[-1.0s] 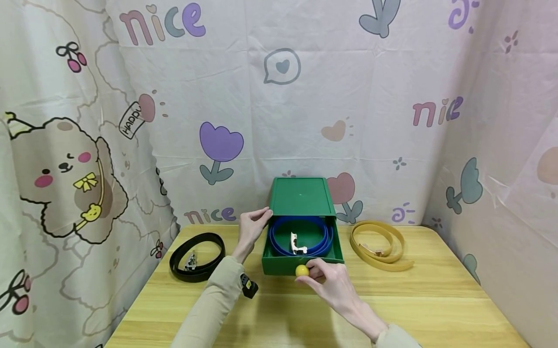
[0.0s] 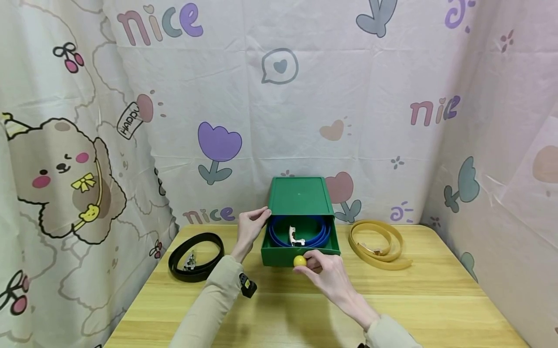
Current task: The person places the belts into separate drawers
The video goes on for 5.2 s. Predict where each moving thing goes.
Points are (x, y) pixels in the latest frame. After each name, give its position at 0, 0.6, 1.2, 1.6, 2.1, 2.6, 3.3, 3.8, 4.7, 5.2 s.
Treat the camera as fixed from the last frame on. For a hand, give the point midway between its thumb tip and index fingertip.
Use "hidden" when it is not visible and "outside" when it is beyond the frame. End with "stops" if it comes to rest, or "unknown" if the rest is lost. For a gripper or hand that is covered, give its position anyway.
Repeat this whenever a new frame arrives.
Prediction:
green top drawer with yellow knob: (301, 252) (301, 248) (301, 245) (301, 243) (301, 241) (301, 238) (300, 236) (300, 234) stops
right hand: (293, 269) (294, 264) (294, 260) (294, 258) (293, 255) (293, 252) (294, 248) (294, 246) (293, 241) (293, 239)

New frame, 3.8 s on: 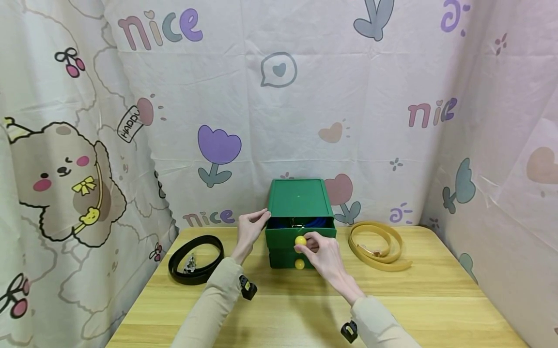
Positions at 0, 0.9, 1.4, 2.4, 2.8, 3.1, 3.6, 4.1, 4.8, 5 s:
right hand: (293, 248) (293, 243) (293, 240) (293, 237) stops

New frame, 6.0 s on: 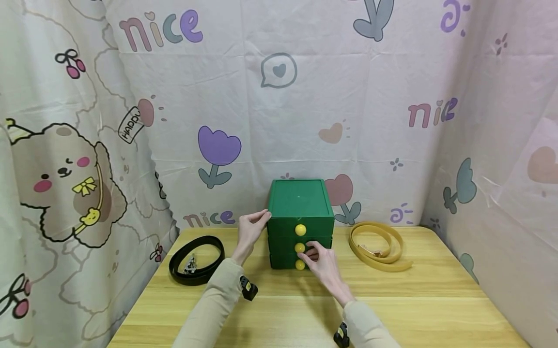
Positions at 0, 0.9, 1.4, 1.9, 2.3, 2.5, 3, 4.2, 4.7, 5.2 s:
right hand: (296, 253) (293, 252) (293, 252) (294, 254) (294, 255) (293, 256) (293, 259) (294, 264) (294, 266) (295, 269)

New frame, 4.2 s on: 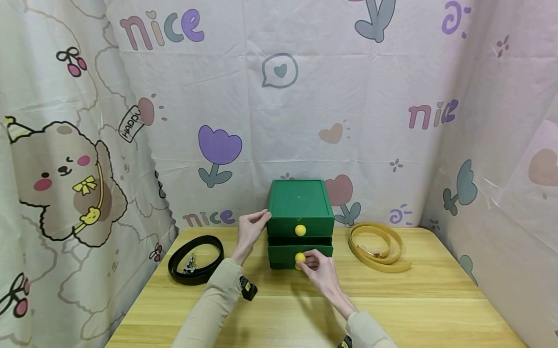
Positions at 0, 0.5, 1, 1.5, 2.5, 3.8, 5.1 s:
green middle drawer with yellow knob: (300, 251) (300, 252) (300, 254) (301, 255) (301, 258) (302, 261) (301, 265)
right hand: (293, 264) (294, 267) (295, 269) (295, 272) (295, 277) (297, 284) (297, 292)

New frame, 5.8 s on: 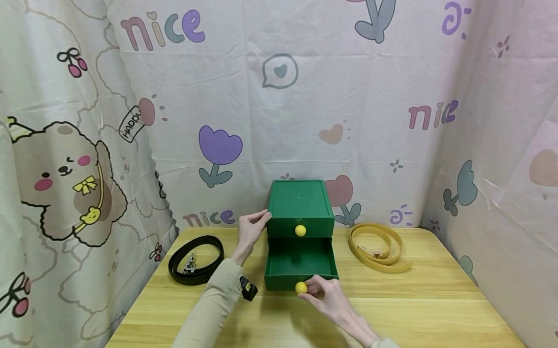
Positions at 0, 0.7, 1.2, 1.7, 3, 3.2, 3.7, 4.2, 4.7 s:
right hand: (296, 297) (297, 302) (297, 305) (297, 305) (356, 264) (371, 258) (377, 263) (376, 260) (376, 265)

